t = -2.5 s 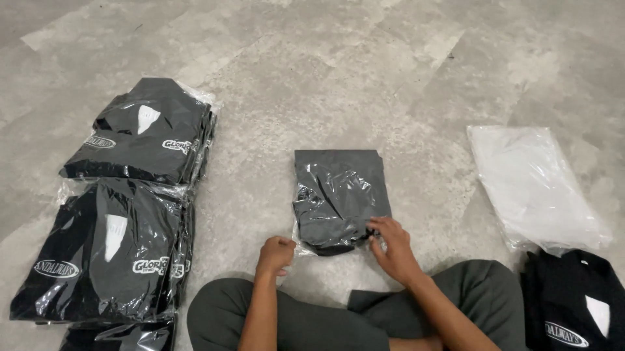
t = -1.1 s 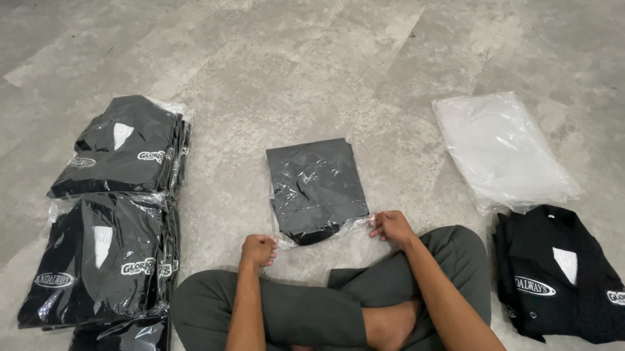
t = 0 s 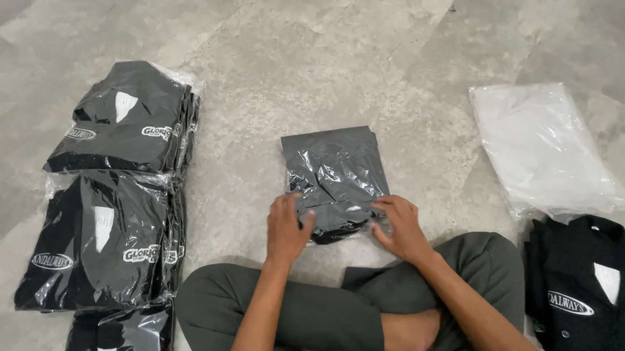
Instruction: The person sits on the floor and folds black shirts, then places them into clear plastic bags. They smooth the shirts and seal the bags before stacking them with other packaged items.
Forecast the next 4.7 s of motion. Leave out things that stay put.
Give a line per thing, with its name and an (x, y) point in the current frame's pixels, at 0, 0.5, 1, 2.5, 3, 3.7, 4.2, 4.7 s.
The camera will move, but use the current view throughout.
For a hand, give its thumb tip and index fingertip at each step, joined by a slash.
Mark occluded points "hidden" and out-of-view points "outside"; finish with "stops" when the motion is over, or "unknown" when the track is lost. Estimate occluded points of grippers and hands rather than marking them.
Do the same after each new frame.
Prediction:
black shirt packed in clear plastic: (334, 183) (333, 175) (334, 179) (334, 182) (330, 192) (359, 188) (354, 189) (354, 185)
left hand: (310, 213)/(300, 195) (341, 223)/(332, 171) (339, 226)/(332, 173) (368, 230)/(355, 206) (367, 227)/(354, 207) (360, 215)/(355, 198) (272, 188)/(257, 177) (347, 185)/(334, 161)
right hand: (374, 224)/(371, 206) (340, 226)/(334, 172) (344, 229)/(333, 173) (331, 148)/(326, 124) (322, 164)/(324, 144) (371, 224)/(368, 219) (354, 251)/(358, 226) (351, 187)/(360, 160)

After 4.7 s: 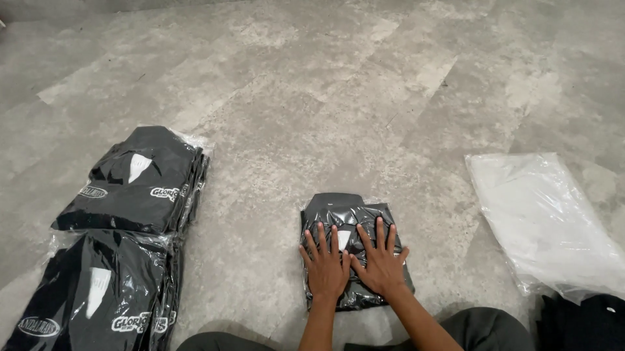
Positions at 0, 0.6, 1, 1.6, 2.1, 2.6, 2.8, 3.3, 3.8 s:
black shirt packed in clear plastic: (353, 252) (351, 252) (353, 254) (305, 263) outside outside outside outside outside
left hand: (346, 251)/(334, 226) (345, 252)/(334, 229) (327, 251)/(304, 236) (258, 236)/(244, 234) outside outside outside outside outside
right hand: (350, 254)/(360, 225) (351, 257)/(356, 229) (380, 238)/(395, 218) (332, 248)/(342, 245) outside outside outside outside outside

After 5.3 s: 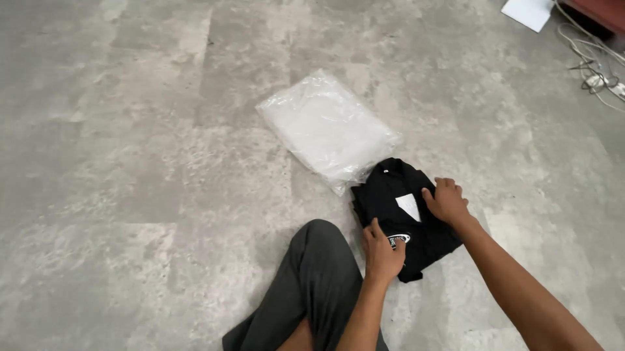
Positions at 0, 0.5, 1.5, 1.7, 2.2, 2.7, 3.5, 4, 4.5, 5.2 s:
folded black collared shirt: (408, 216) (413, 223) (419, 228) (428, 227) (298, 189) (169, 240) stops
clear plastic bag: (328, 129) (328, 129) (328, 129) (328, 129) (328, 129) (328, 129) (328, 129) (328, 129) (332, 126) (267, 157)
left hand: (399, 241)/(375, 219) (397, 251)/(367, 244) (398, 245)/(362, 235) (403, 244)/(368, 230) (268, 212)/(247, 190) (145, 268)/(119, 262) (164, 249)/(140, 236) (232, 210)/(222, 191) (314, 176)/(306, 158) (242, 179)/(250, 179)
right hand: (423, 190)/(436, 180) (430, 207)/(451, 216) (437, 210)/(440, 209) (453, 204)/(449, 203) (319, 165)/(321, 152) (186, 212)/(190, 193) (168, 245)/(166, 215) (268, 182)/(261, 170) (315, 152)/(317, 153) (272, 197)/(272, 198)

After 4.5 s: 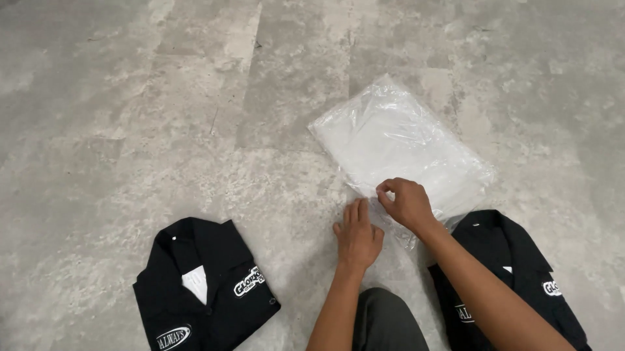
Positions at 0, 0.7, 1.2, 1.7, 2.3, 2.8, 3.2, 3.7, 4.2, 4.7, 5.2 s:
clear plastic bag: (400, 158) (317, 202) (193, 267) (126, 334) outside (112, 344) outside outside outside outside outside
left hand: (375, 227)/(365, 201) (286, 226)/(295, 222) (181, 310)/(175, 305) outside outside outside outside (180, 329)/(175, 299) (199, 317)/(189, 289) stops
right hand: (377, 193)/(379, 192) (323, 263)/(322, 264) (259, 329)/(255, 323) (225, 340)/(226, 337) (183, 328)/(183, 345) (213, 290)/(218, 293) (214, 288)/(216, 279) (212, 291)/(215, 284) (211, 294)/(218, 287) (213, 289)/(219, 286) (217, 285)/(228, 274)

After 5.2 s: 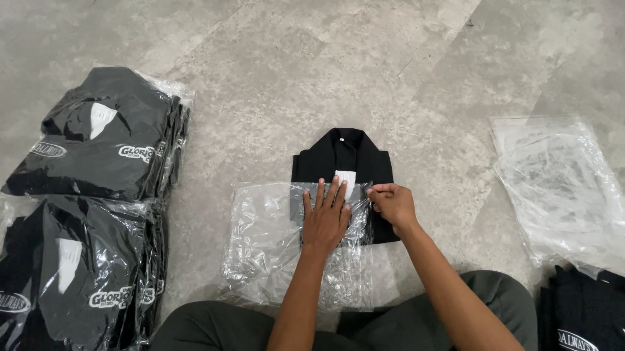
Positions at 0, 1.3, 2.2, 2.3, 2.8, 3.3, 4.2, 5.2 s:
folded black collared shirt: (343, 187) (345, 191) (408, 123) (405, 141) (411, 181) (412, 182) (414, 183) (415, 186)
clear plastic bag: (297, 244) (260, 240) (251, 239) stops
left hand: (347, 206)/(346, 183) (309, 217)/(307, 195) (304, 218)/(297, 195) (305, 218)/(298, 196) (307, 223)/(299, 203) (374, 162)/(360, 149) (381, 155)/(382, 153) (390, 157)/(374, 161)
right hand: (369, 193)/(374, 191) (379, 179)/(394, 174) (431, 140)/(443, 134) (434, 151)/(433, 149) (471, 193)/(462, 198) (435, 187)/(465, 186) (440, 186)/(450, 181) (445, 183)/(454, 182)

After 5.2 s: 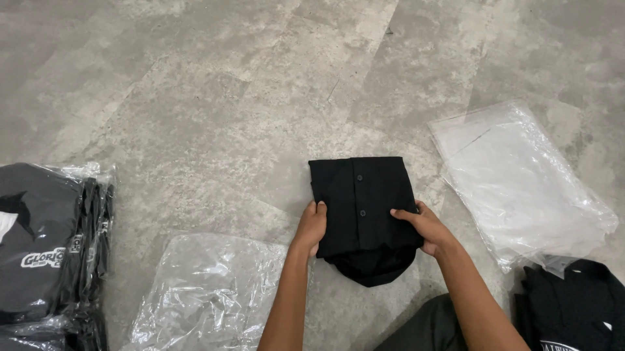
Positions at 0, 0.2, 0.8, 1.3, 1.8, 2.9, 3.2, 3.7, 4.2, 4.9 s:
folded black collared shirt: (363, 216) (364, 223) (361, 224) (372, 234) (336, 277) (309, 288) (296, 287) (282, 262) (282, 262) (228, 243)
clear plastic bag: (217, 295) (217, 295) (217, 295) (236, 284) (235, 235) (240, 208) (245, 207) (245, 199) (262, 200) (252, 203)
left hand: (324, 198)/(315, 200) (322, 209)/(321, 209) (347, 220)/(339, 219) (269, 323)/(259, 296) (254, 281)/(249, 270) (232, 281)/(236, 267) (256, 284)/(257, 275) (264, 288)/(233, 257) (266, 284)/(230, 271) (272, 293)/(247, 273)
right hand: (389, 211)/(403, 202) (391, 225)/(398, 197) (351, 253)/(374, 206) (368, 247)/(388, 198) (323, 294)/(345, 229) (315, 310)/(315, 257) (302, 312)/(299, 265) (287, 286)/(290, 247) (287, 299)/(294, 242) (248, 261)/(240, 233)

